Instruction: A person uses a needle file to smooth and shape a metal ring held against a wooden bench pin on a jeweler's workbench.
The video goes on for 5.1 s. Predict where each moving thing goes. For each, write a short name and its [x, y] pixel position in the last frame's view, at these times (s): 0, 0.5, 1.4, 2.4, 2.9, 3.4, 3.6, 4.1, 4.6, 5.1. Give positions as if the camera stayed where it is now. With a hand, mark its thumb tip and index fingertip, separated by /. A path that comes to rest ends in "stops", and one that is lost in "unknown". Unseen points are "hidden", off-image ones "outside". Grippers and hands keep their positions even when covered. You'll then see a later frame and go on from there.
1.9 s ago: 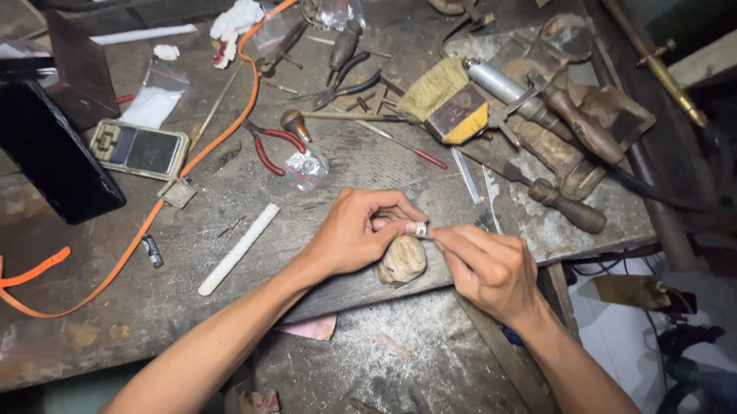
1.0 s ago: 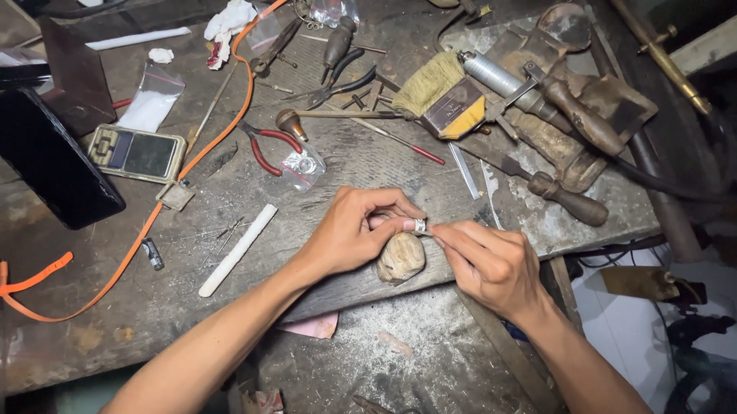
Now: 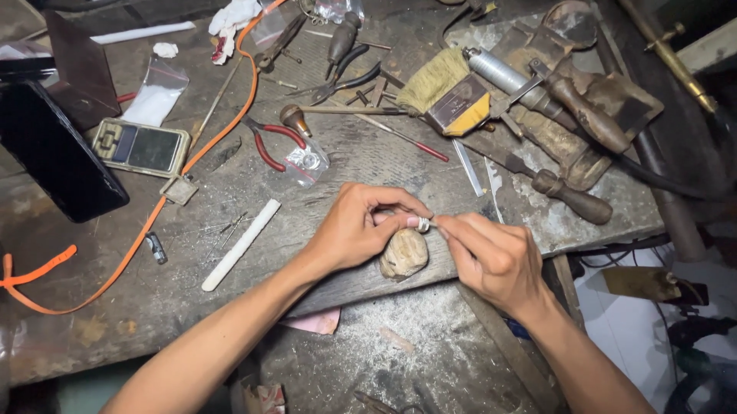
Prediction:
small silver ring: [424, 224] [423, 224] [424, 224] [424, 224] [420, 217] [417, 208] [418, 209] stops
thin metal needle file: [434, 223] [434, 226] [435, 226] [435, 231] [453, 221] [443, 211] [441, 209] [435, 215] stops
left hand: [419, 221]/[430, 213] [419, 220]/[431, 211] [419, 223]/[429, 213] [419, 217]/[429, 207] [412, 214]/[426, 206] [421, 217]/[418, 204] [424, 223]/[425, 189] [422, 225]/[425, 199] stops
right hand: [450, 228]/[436, 228] [448, 228]/[435, 231] [449, 228]/[435, 229] [447, 230]/[435, 232] [461, 223]/[454, 212] [458, 215]/[447, 207] [457, 218]/[442, 210] [449, 220]/[435, 218] [448, 227]/[435, 224] [452, 226]/[436, 221]

